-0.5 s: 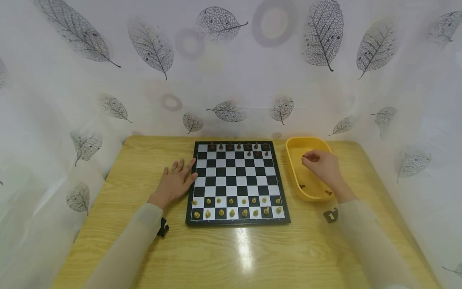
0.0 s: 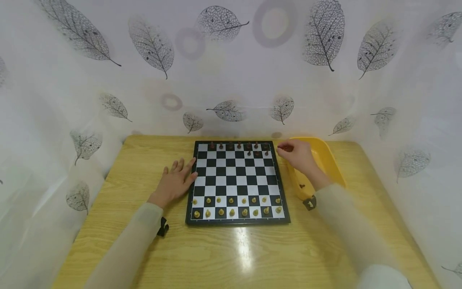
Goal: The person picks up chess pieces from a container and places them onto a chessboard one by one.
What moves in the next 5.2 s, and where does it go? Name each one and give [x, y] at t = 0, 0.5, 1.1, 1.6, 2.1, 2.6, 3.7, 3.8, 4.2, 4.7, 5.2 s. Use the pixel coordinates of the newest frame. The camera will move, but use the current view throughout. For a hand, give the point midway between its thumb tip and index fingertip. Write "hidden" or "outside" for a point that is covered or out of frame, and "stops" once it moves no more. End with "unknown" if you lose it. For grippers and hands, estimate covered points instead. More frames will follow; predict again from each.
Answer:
dark brown chess pawn: [279, 147] [250, 146] [240, 149] [238, 153] stops
right hand: [278, 149] [250, 147] [239, 150] [237, 152] [237, 152] [241, 146] [308, 166] [308, 171] [307, 181] [302, 186] [301, 185]

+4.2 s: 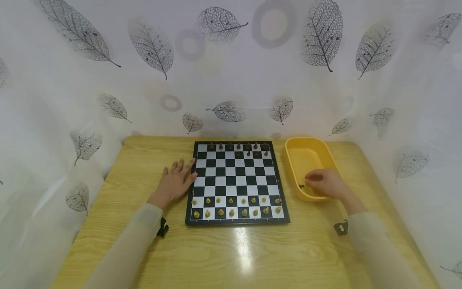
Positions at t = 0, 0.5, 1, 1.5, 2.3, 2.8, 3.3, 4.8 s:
dark brown chess pawn: [301, 186] [301, 185] [300, 183] [303, 179] [301, 168] [288, 158] [266, 151] [231, 149]
right hand: [306, 181] [301, 186] [300, 185] [302, 181] [300, 170] [286, 161] [265, 152] [229, 150]

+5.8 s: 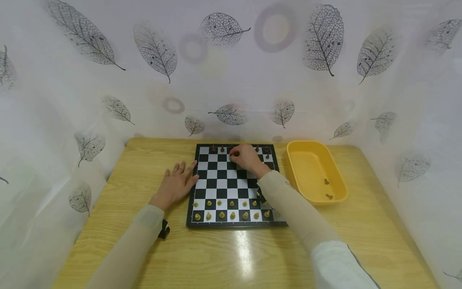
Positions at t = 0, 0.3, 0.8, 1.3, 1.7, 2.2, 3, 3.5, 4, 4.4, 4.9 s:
right hand: [229, 156] [230, 156] [230, 155] [246, 142] [284, 137] [297, 143] [291, 155] [290, 157] stops

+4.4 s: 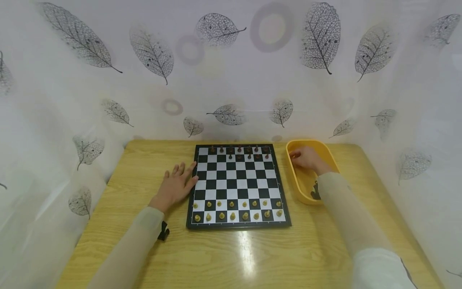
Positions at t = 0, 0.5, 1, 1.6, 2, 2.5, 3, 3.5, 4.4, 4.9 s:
dark brown chess rook: [292, 155] [293, 155] [293, 155] [296, 150] [292, 141] [275, 137] [249, 133] [229, 134] [203, 141] [205, 146]
right hand: [290, 159] [292, 159] [291, 160] [294, 153] [290, 142] [274, 138] [247, 136] [225, 136] [200, 143] [203, 149]

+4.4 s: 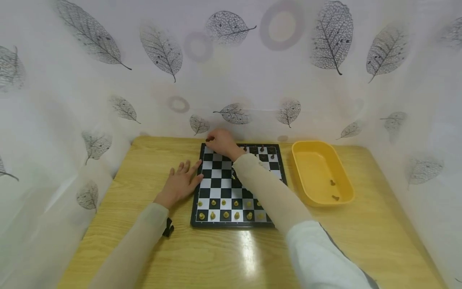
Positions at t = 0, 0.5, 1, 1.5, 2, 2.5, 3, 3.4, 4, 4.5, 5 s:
right hand: [206, 141] [209, 147] [207, 148] [207, 148] [207, 147] [212, 131] [258, 132] [292, 139] [323, 157] [325, 171] [324, 178]

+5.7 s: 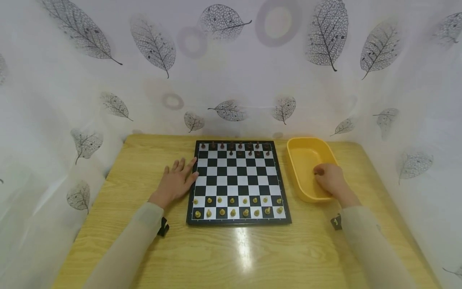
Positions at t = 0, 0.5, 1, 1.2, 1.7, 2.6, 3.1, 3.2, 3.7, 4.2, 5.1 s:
dark brown chess pawn: [316, 173] [313, 172] [313, 167] [313, 162] [303, 152] [259, 142] [241, 142] [238, 143] [229, 145] [223, 149] [221, 152]
right hand: [316, 174] [313, 175] [311, 170] [311, 165] [302, 154] [258, 144] [239, 144] [236, 144] [226, 147] [221, 150] [220, 152]

